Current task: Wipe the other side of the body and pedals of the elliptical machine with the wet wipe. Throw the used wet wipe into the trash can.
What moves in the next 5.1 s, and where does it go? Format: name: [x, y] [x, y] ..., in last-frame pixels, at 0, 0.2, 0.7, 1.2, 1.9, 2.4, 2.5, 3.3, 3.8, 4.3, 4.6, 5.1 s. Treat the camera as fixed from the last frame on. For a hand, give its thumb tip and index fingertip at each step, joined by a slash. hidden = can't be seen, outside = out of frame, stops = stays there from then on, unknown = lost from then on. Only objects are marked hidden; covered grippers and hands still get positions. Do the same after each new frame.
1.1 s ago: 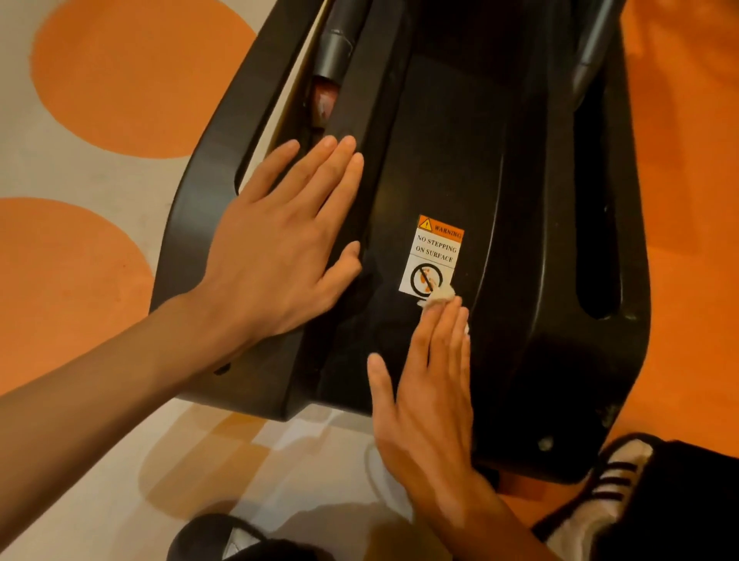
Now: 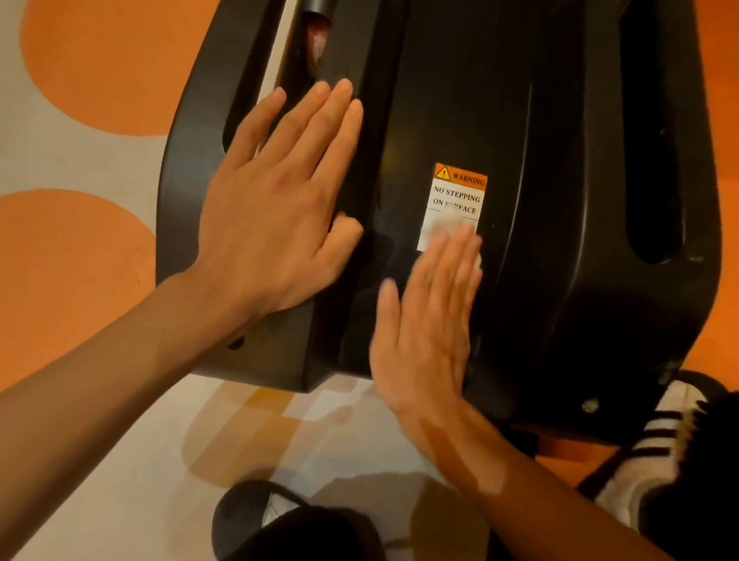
crumpled white wet wipe: [450, 229] [375, 329] [454, 339] [452, 347] [468, 295] [459, 341] [441, 306] [349, 321] hidden hidden hidden hidden
left hand: [345, 198]/[343, 90] [342, 199]/[344, 92] [346, 199]/[346, 92] [347, 198]/[347, 90] [346, 203]/[340, 94] [348, 204]/[340, 95] [347, 206]/[339, 98] [247, 276]/[212, 179] unknown
right hand: [389, 279]/[443, 234] [341, 388]/[369, 330] [400, 368]/[449, 340] [397, 362]/[446, 343] [404, 386]/[476, 307] [418, 428]/[467, 347] [390, 372]/[443, 305] [349, 307]/[366, 321] unknown

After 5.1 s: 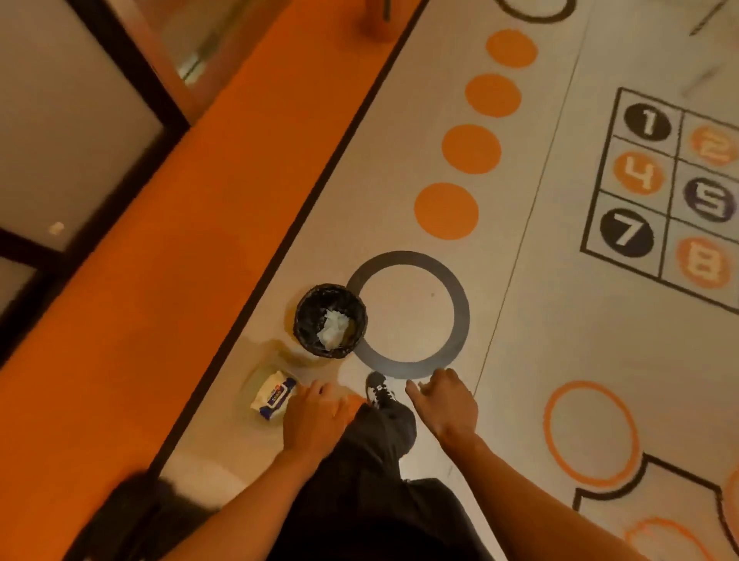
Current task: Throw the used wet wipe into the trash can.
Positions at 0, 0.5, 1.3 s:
crumpled white wet wipe: [425, 386] [384, 293] [315, 302]
left hand: [337, 399]/[331, 416] [336, 321]/[324, 329] [319, 315]/[309, 327]
right hand: [405, 376]/[427, 385] [365, 292]/[386, 291] [314, 308]/[320, 299]

